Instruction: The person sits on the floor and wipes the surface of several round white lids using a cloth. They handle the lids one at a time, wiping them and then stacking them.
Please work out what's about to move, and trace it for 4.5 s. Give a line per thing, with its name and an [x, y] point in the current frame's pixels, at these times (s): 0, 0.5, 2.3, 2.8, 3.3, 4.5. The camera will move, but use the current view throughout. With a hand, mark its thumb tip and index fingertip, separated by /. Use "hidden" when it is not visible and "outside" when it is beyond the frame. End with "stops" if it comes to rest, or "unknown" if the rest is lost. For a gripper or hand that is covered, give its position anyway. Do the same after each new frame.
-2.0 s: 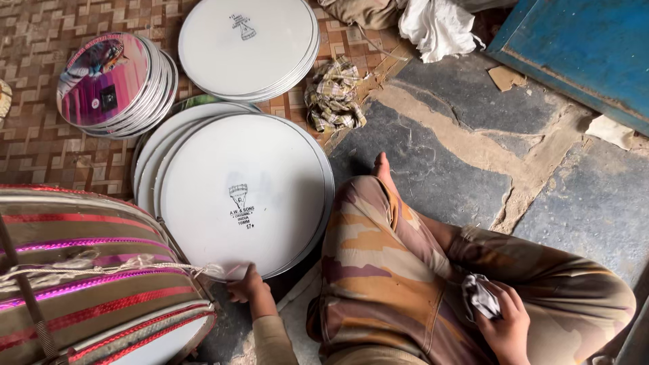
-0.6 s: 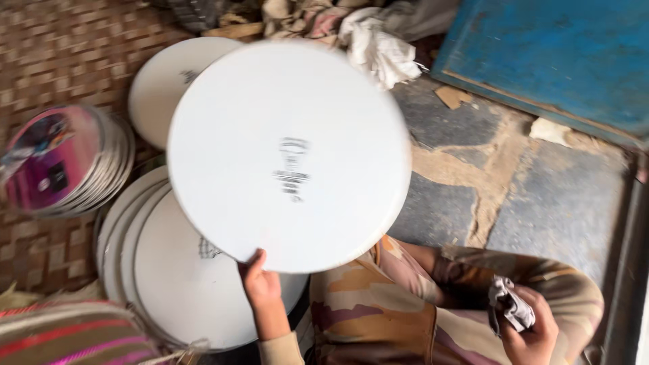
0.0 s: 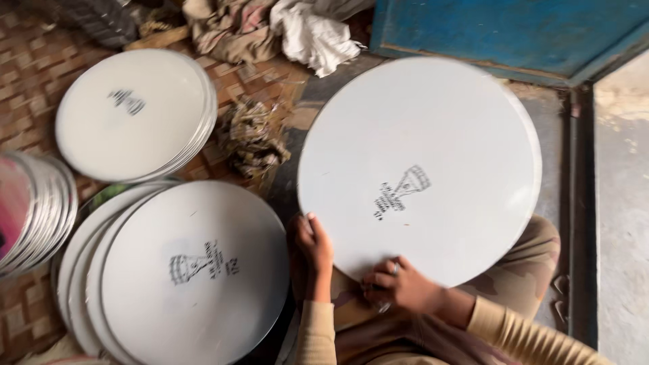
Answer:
round white lid with black logo: [420, 173] [412, 171] [415, 187] [412, 186] [413, 185] [418, 192]
small crumpled grey-white cloth: [378, 296] [378, 89] [494, 184] [414, 278] [637, 279] [494, 292]
right hand: [379, 297]/[361, 289] [395, 104]/[386, 91] [500, 195]/[492, 180] [427, 285]/[426, 266] [644, 280]/[645, 265] [499, 305]/[502, 288]

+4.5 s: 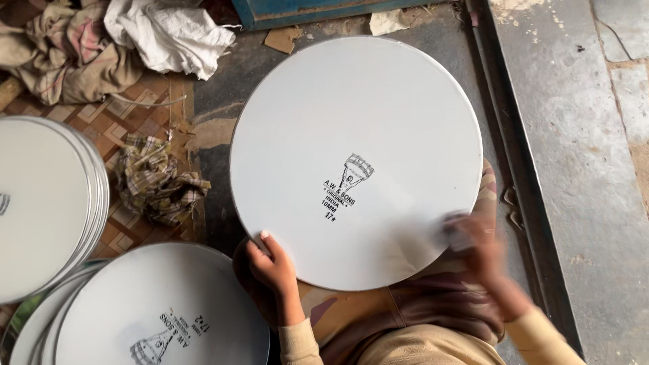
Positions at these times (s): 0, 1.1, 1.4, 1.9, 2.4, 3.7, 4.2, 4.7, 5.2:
round white lid with black logo: [356, 163] [354, 160] [365, 163] [363, 167] [377, 184] [384, 198] [384, 191] [377, 195] [376, 197]
small crumpled grey-white cloth: [456, 232] [247, 226] [258, 107] [479, 129] [518, 163] [286, 151] [303, 136] [349, 251] [371, 149]
left hand: [266, 235]/[266, 239] [275, 234]/[251, 217] [283, 220]/[267, 223] [285, 214]/[270, 224] [285, 211]/[274, 223] [290, 227]/[280, 216] [291, 231]/[273, 212] [279, 229]/[269, 218] [275, 224]/[272, 222]
right hand: [464, 242]/[461, 227] [259, 224]/[247, 219] [280, 119]/[272, 108] [481, 140]/[486, 122] [529, 175]/[524, 158] [291, 150]/[281, 143] [315, 145]/[302, 144] [378, 234]/[366, 233] [379, 155]/[372, 151]

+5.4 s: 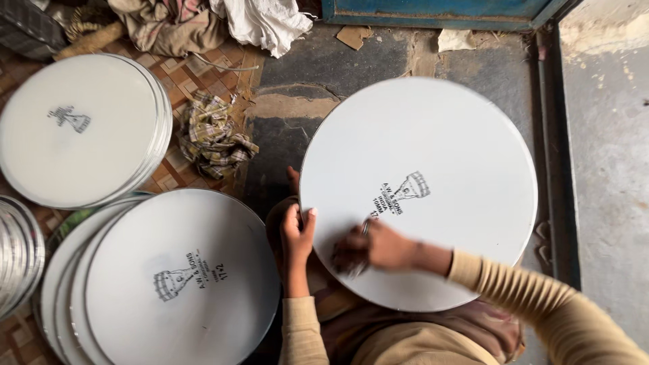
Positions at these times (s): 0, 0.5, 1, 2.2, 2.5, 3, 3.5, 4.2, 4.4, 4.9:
round white lid with black logo: [418, 194] [426, 205] [427, 204] [119, 198] [122, 178] [40, 129] [48, 135] [67, 127] stops
round white lid with black logo: [182, 280] [182, 280] [182, 280] [182, 280] [182, 280] [182, 280] [182, 280] [182, 280] [187, 277] [148, 269]
small crumpled grey-white cloth: [350, 253] [375, 210] [476, 201] [530, 213] hidden hidden hidden hidden hidden [526, 216]
left hand: [315, 211]/[313, 209] [323, 212]/[318, 210] [323, 213]/[320, 211] [148, 250]/[136, 257] [178, 216]/[172, 214] [117, 173]/[88, 176] [124, 182]/[107, 186] [229, 336]/[231, 361] [245, 323]/[243, 342] [206, 307]/[199, 307]
right hand: [369, 234]/[359, 228] [397, 206]/[388, 201] [494, 217]/[488, 200] [493, 204]/[499, 185] [353, 187]/[345, 173] [305, 185]/[295, 174] [277, 190]/[267, 181] [277, 194]/[265, 186] [282, 194]/[270, 185] [445, 180]/[447, 164]

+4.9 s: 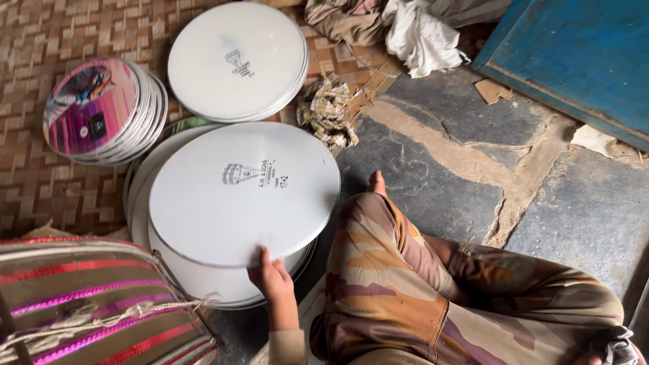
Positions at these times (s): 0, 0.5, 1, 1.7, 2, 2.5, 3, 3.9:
round white lid with black logo: [244, 195] [328, 198] [436, 179] [462, 175] [438, 171] [484, 233] [490, 227] [487, 231]
small crumpled grey-white cloth: [619, 347] [628, 360] outside outside [609, 364] [409, 326] [518, 187] [446, 146]
left hand: [264, 251]/[257, 249] [283, 261]/[277, 260] [420, 204]/[413, 212] [452, 195]/[439, 211] [374, 182]/[369, 183] [367, 203]/[366, 214] [383, 207]/[371, 213] [371, 203]/[367, 210]
right hand: [535, 266]/[545, 252] [613, 362]/[633, 355] outside outside outside/[621, 352] [424, 329]/[408, 311] [506, 200]/[518, 179] [445, 168]/[439, 146]

